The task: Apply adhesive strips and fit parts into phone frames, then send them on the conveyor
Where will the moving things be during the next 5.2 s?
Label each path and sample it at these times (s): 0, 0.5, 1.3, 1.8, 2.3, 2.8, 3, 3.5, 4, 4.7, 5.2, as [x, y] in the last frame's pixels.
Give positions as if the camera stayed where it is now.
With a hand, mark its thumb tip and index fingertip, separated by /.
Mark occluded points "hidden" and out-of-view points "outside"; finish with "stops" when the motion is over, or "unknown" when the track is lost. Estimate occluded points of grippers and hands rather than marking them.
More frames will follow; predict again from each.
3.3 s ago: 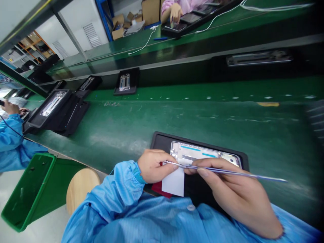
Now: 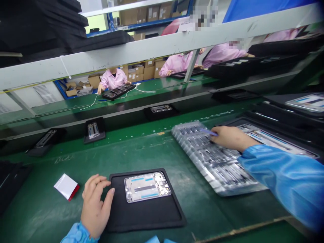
blue plastic pry tool: [211, 133] [210, 135] [153, 173] [142, 188] [141, 192] [156, 212] [158, 212] [153, 185] [159, 195] [156, 196] [159, 199]
small phone component: hidden hidden [148, 188] [137, 194] [138, 201] [145, 199] [145, 192] hidden hidden hidden hidden
left hand: [109, 188]/[109, 183] [106, 191]/[107, 187] [152, 192]/[144, 182] [138, 193]/[141, 189] [139, 199]/[141, 202] [146, 206]/[144, 195] [147, 204]/[145, 191] [146, 199]/[142, 181] [148, 206]/[145, 183] stops
right hand: [208, 139]/[212, 136] [206, 138]/[212, 139] [141, 182]/[150, 186] [137, 204]/[147, 202] [139, 209]/[148, 206] [151, 203]/[142, 203] [154, 198]/[144, 197] [154, 175]/[149, 177] [157, 184]/[152, 184] [155, 184]/[150, 184] [159, 190]/[151, 186]

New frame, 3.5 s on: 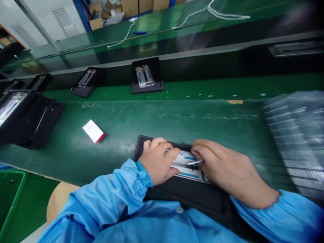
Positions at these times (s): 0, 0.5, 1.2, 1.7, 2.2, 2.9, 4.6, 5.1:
blue plastic pry tool: [196, 162] [200, 173] [194, 172] [198, 177] [210, 173] [231, 166] hidden hidden
black tray with phone frame: [182, 175] [182, 175] [182, 175] [182, 175] [182, 175] [182, 175] [180, 174] [191, 100]
left hand: [179, 170]/[179, 152] [179, 177]/[183, 156] [179, 176]/[183, 155] [178, 176]/[183, 156] [178, 176]/[181, 156] [178, 176]/[180, 156] [163, 202]/[165, 186] [181, 110]/[179, 111]
right hand: [203, 153]/[193, 151] [201, 162]/[191, 159] [198, 161]/[188, 158] [202, 169]/[189, 160] unknown

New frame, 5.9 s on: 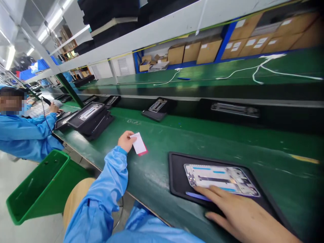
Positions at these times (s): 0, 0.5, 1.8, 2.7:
blue plastic pry tool: [199, 196] [286, 203] [267, 215] [226, 177]
white and red adhesive sheet: [139, 144] [184, 200] [188, 209] [152, 159]
black tray with phone frame: [220, 186] [227, 190] stops
left hand: [139, 137]/[136, 136] [189, 187]/[188, 183] [200, 195]/[198, 192] [151, 149]/[148, 147]
right hand: [204, 204]/[193, 187] [260, 196]/[237, 193] [223, 195]/[216, 200] [202, 172]/[204, 181]

